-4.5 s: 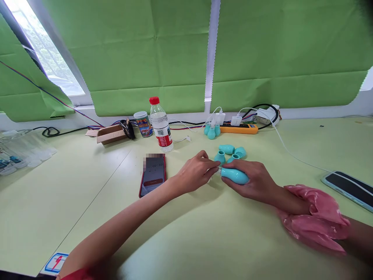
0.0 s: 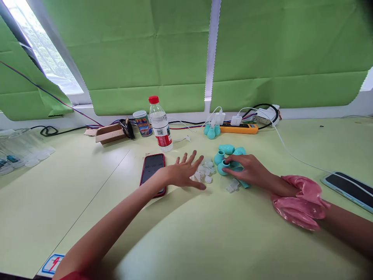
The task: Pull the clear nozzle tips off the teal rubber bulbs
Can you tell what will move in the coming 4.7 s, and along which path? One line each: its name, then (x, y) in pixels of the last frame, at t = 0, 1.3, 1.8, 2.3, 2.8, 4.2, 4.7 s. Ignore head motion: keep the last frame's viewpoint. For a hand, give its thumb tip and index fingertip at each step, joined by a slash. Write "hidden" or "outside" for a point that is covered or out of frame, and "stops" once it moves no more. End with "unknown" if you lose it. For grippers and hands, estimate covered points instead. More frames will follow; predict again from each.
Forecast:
teal rubber bulb: (211, 133) (216, 127) (224, 177) (234, 199) (240, 194) (235, 188) (241, 182)
clear nozzle tip: hidden (216, 120) (221, 155) (216, 182) (222, 179) (228, 169) (228, 164)
left hand: (207, 189)/(205, 157) (233, 213)/(234, 205) (217, 195)/(216, 196) (217, 166)/(199, 177) (214, 163)/(203, 166) (225, 174)/(227, 175) (212, 164)/(212, 168)
right hand: (225, 170)/(225, 165) (211, 125)/(217, 129) (221, 172)/(221, 172) (222, 189)/(217, 195) (227, 178)/(221, 193) (230, 168)/(226, 185) (231, 162)/(227, 177)

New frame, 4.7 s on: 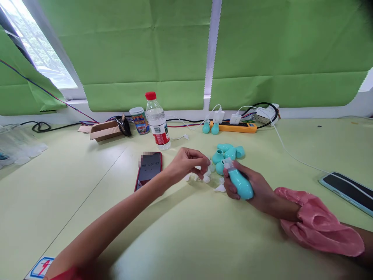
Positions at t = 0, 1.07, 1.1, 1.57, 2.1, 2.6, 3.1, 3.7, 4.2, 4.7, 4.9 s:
teal rubber bulb: (241, 184) (234, 211) (234, 211) (250, 164) (242, 163) stops
teal rubber bulb: (215, 128) (215, 128) (215, 128) (215, 128) (215, 128) (215, 128) (216, 125) (232, 208) (237, 214) (237, 201) (242, 202)
clear nozzle tip: (228, 164) (222, 205) (222, 205) hidden hidden hidden hidden hidden hidden hidden hidden
clear nozzle tip: (216, 117) (216, 117) (216, 117) (216, 117) (216, 117) (216, 117) (214, 115) (213, 190) (216, 195) (221, 189) (224, 184)
left hand: (211, 165)/(211, 169) (234, 192)/(212, 201) (235, 193)/(212, 201) (211, 168)/(202, 169) (212, 177)/(204, 155) (209, 180)/(209, 162) (210, 189)/(205, 161) (206, 179)/(205, 160) (223, 172)/(204, 188) (204, 166)/(202, 159) (215, 176)/(217, 176)
right hand: (230, 162)/(226, 178) (221, 222)/(230, 224) (222, 222)/(231, 225) (241, 168)/(244, 173) (241, 165)/(236, 162) (216, 131)/(214, 120) (221, 129)/(221, 125) (228, 209)/(227, 209) (232, 212)/(229, 216) (230, 201)/(228, 188) (229, 187)/(230, 184)

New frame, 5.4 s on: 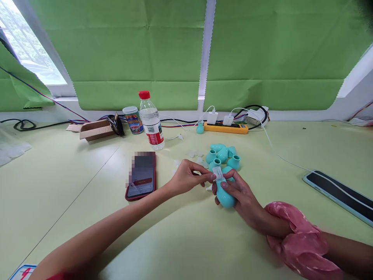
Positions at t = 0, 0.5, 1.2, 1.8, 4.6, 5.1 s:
teal rubber bulb: (225, 194) (224, 193) (232, 200) (227, 223) hidden (239, 154)
clear nozzle tip: (217, 174) (219, 173) (219, 184) (209, 211) hidden hidden
left hand: (217, 178)/(216, 180) (215, 179)/(220, 186) (196, 172)/(197, 174) (220, 193)/(204, 212) (203, 199)/(202, 167) (205, 190)/(209, 166)
right hand: (222, 182)/(225, 183) (222, 182)/(227, 183) (220, 187)/(220, 187) (208, 206)/(210, 214) unknown

